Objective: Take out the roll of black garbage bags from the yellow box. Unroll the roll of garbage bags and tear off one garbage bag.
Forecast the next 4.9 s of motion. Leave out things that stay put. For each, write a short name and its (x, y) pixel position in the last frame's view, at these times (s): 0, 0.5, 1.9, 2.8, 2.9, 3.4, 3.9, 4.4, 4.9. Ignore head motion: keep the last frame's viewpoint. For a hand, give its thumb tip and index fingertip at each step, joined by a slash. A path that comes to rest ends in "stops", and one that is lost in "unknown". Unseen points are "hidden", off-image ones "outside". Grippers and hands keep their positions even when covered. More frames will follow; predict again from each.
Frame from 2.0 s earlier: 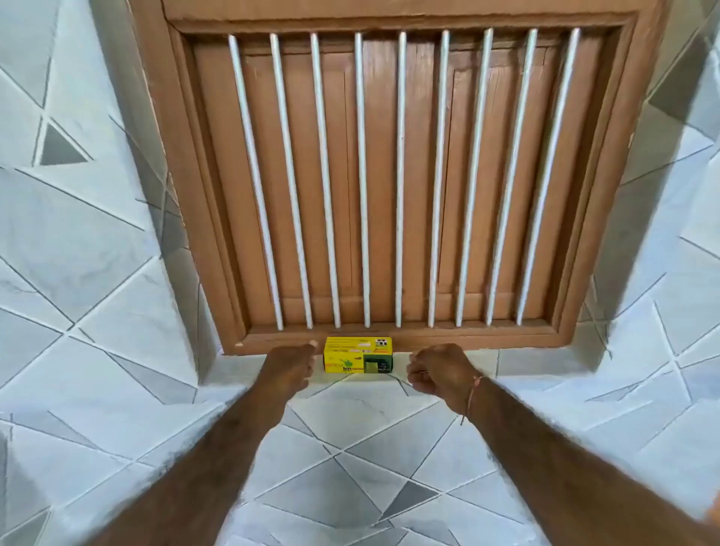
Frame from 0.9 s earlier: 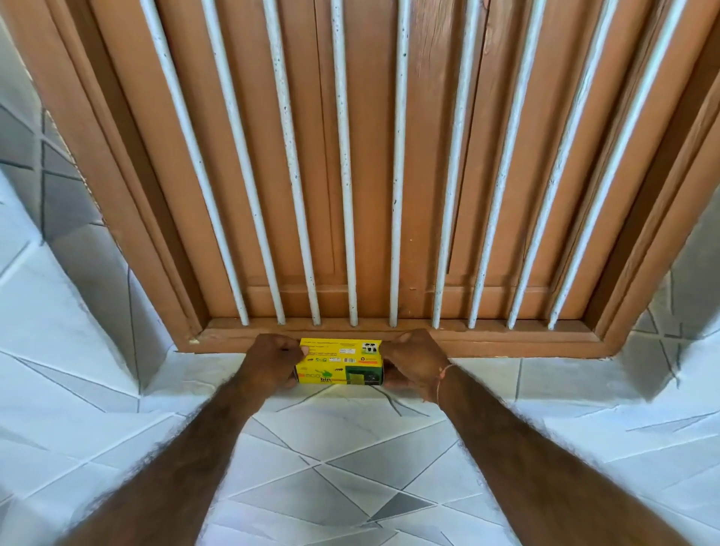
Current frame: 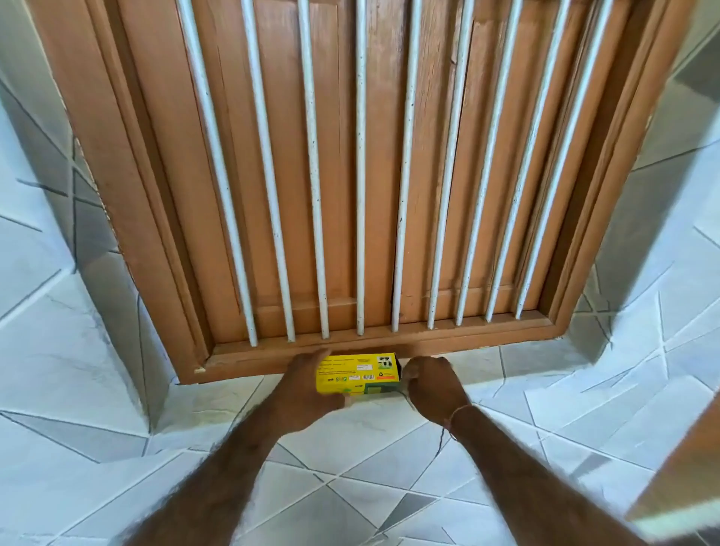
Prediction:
yellow cardboard box: (358, 374) (393, 321) (313, 388) stops
roll of black garbage bags: hidden hidden (406, 384) (376, 362) (376, 362) (398, 379) (433, 384) (439, 372) (432, 381)
single black garbage bag: hidden hidden hidden hidden hidden hidden (328, 386) (351, 405) (346, 449)
left hand: (351, 398)/(333, 356) (353, 321)/(370, 290) (412, 375)/(417, 350) (370, 352)/(377, 348) (369, 352)/(377, 348) (338, 340)/(352, 351) (212, 344)/(210, 352) (364, 357)/(360, 373) (392, 337)/(396, 349)
right hand: (415, 375)/(404, 382) (419, 332)/(399, 340) (406, 354)/(415, 345) (379, 365)/(369, 351) (380, 364)/(370, 349) (387, 351)/(372, 351) (409, 368)/(394, 360) (416, 365)/(389, 346) (406, 375)/(376, 349)

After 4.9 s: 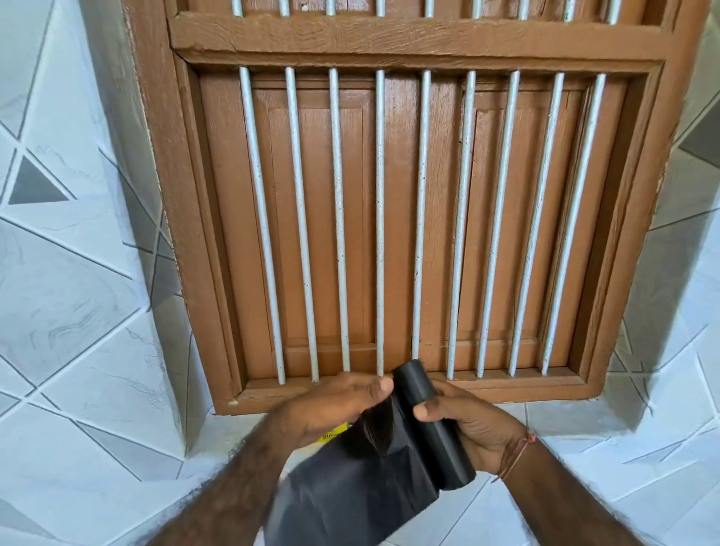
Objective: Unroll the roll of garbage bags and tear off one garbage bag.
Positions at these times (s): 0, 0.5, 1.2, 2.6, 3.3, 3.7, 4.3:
roll of black garbage bags: (433, 426) (447, 424) (454, 433) (440, 431) (455, 426) (449, 424) (449, 408)
single black garbage bag: (349, 484) (387, 435) (352, 460) (366, 471) (384, 458) (390, 462) (391, 473)
left hand: (396, 379)/(404, 392) (369, 390)/(366, 398) (316, 414)/(315, 421) (374, 411)/(372, 408) (387, 396)/(388, 404) (399, 398)/(394, 410) (396, 391)/(390, 416)
right hand: (407, 416)/(384, 391) (426, 403)/(408, 396) (426, 406)/(408, 393) (416, 404)/(392, 392) (424, 408)/(416, 390) (406, 378)/(417, 386) (425, 367)/(440, 375)

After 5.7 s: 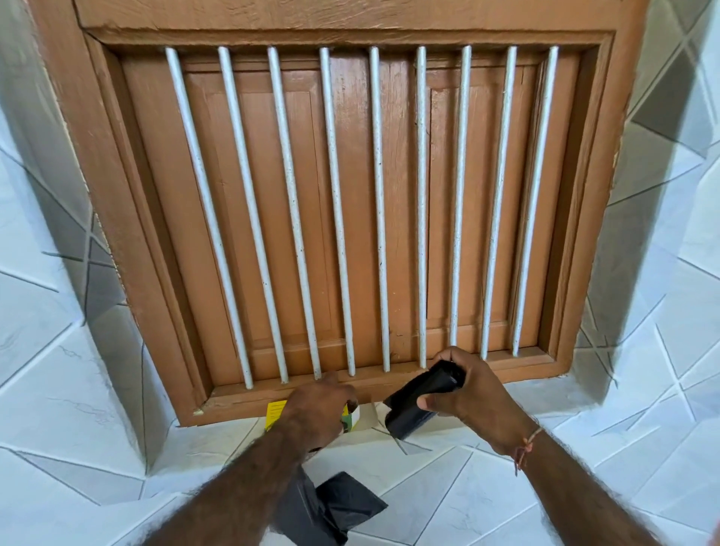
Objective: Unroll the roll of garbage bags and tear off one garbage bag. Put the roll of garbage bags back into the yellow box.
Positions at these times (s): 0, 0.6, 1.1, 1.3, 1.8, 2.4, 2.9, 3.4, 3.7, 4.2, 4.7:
yellow cardboard box: (306, 415) (338, 398) (339, 402) (335, 405) (341, 409) (350, 386) (351, 384) (349, 385) (350, 381) (349, 385) (372, 411)
roll of black garbage bags: (424, 400) (397, 370) (399, 360) (393, 377) (392, 374) (352, 382) hidden hidden hidden hidden hidden
single black garbage bag: (324, 509) (332, 494) (328, 498) (325, 499) (327, 503) (327, 489) (328, 492) (330, 497) (330, 500) (328, 501) (314, 495)
left hand: (338, 420)/(353, 401) (357, 417)/(348, 361) (360, 413)/(346, 349) (360, 417)/(346, 348) (366, 421)/(355, 355) (370, 402)/(351, 341) (376, 404)/(356, 361) (375, 404)/(353, 346) (375, 398)/(351, 342) (368, 399)/(353, 337) (346, 393)/(323, 347)
right hand: (417, 405)/(429, 375) (393, 377)/(413, 359) (396, 364)/(418, 347) (389, 388)/(408, 364) (394, 384)/(405, 355) (372, 399)/(381, 345) (361, 378)/(357, 366) (359, 380)/(360, 381) (351, 382)/(352, 384) (350, 388)/(347, 367) (408, 395)/(408, 392)

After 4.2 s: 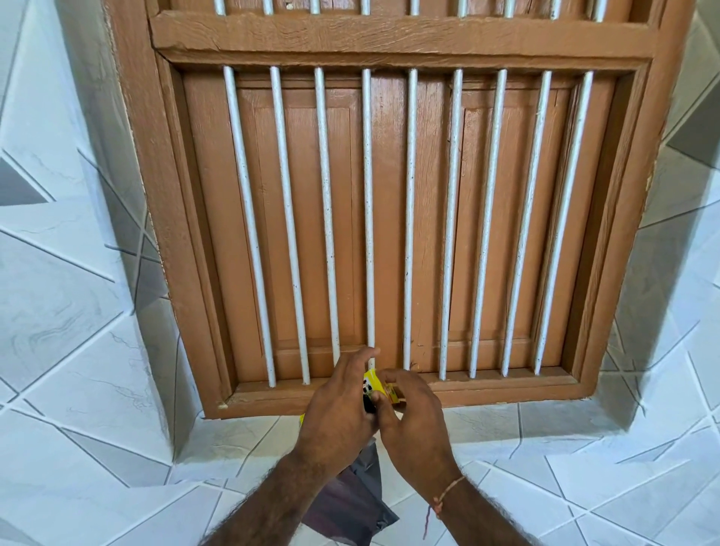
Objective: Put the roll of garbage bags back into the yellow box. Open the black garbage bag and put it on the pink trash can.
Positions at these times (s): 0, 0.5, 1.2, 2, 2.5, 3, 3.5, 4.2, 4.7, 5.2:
yellow cardboard box: (375, 388) (392, 418) stops
single black garbage bag: (350, 500) (336, 493) (319, 430) outside outside outside hidden hidden hidden hidden
left hand: (391, 404)/(380, 342) (370, 397)/(349, 351) (276, 292)/(287, 304) (315, 500)/(306, 493) outside outside unknown
right hand: (374, 392)/(372, 372) (428, 405)/(428, 402) (315, 484)/(326, 431) (326, 526)/outside outside outside unknown

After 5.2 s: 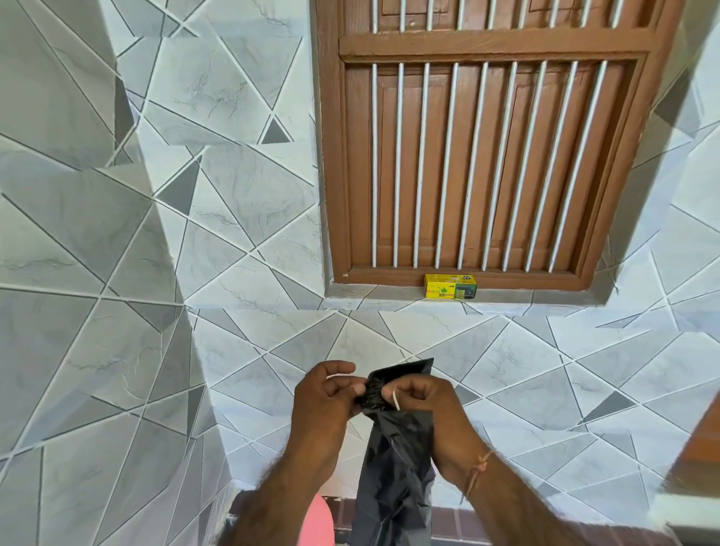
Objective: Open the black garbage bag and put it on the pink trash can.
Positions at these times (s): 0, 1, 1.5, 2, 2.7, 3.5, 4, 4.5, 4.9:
single black garbage bag: (396, 450) (380, 424) (391, 445) (369, 409) (375, 445) (384, 438) (381, 319) (393, 448) (387, 447)
left hand: (356, 390)/(356, 369) (346, 386)/(361, 390) (300, 419)/(296, 422) (309, 384)/(277, 361) (345, 381)/(372, 346) (277, 422)/(282, 397) (266, 311)/(262, 286) (287, 443)/(283, 434) (292, 454)/(282, 445)
right hand: (382, 393)/(379, 396) (403, 386)/(382, 370) (442, 400)/(426, 379) (489, 420)/(474, 413) (376, 412)/(370, 385) (494, 430)/(486, 405) (522, 313)/(516, 277) (499, 443)/(505, 441) (489, 443)/(488, 433)

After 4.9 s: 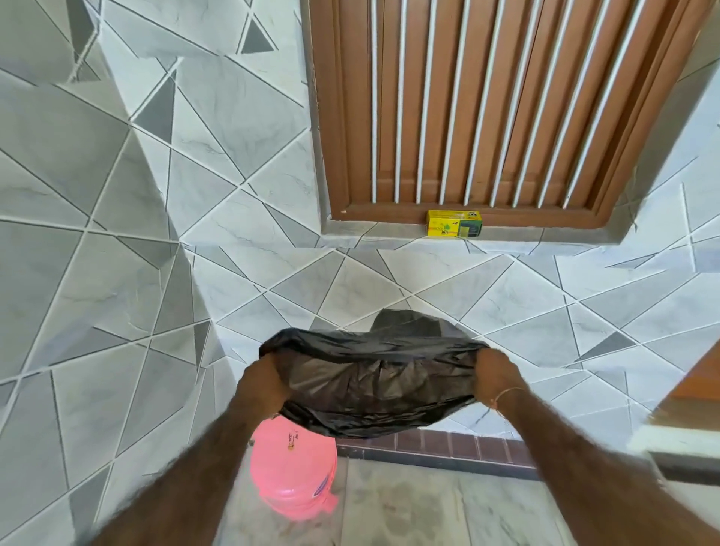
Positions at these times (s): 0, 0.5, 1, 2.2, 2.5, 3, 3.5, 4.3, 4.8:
single black garbage bag: (377, 377) (391, 378) (365, 382) (228, 341) (207, 339) (216, 350) (266, 412) (288, 439) (285, 433)
left hand: (284, 381)/(275, 373) (301, 410)/(289, 386) (272, 408)/(264, 382) (160, 372)/(154, 354) (138, 349)/(134, 346) (163, 370)/(167, 374) (231, 417)/(232, 411) (287, 437)/(273, 444) (254, 457)/(248, 459)
right hand: (479, 376)/(480, 367) (486, 386)/(484, 375) (450, 356)/(442, 346) (298, 334)/(303, 319) (277, 331)/(270, 314) (275, 318)/(286, 320) (299, 378)/(302, 378) (304, 424)/(302, 413) (318, 412)/(317, 395)

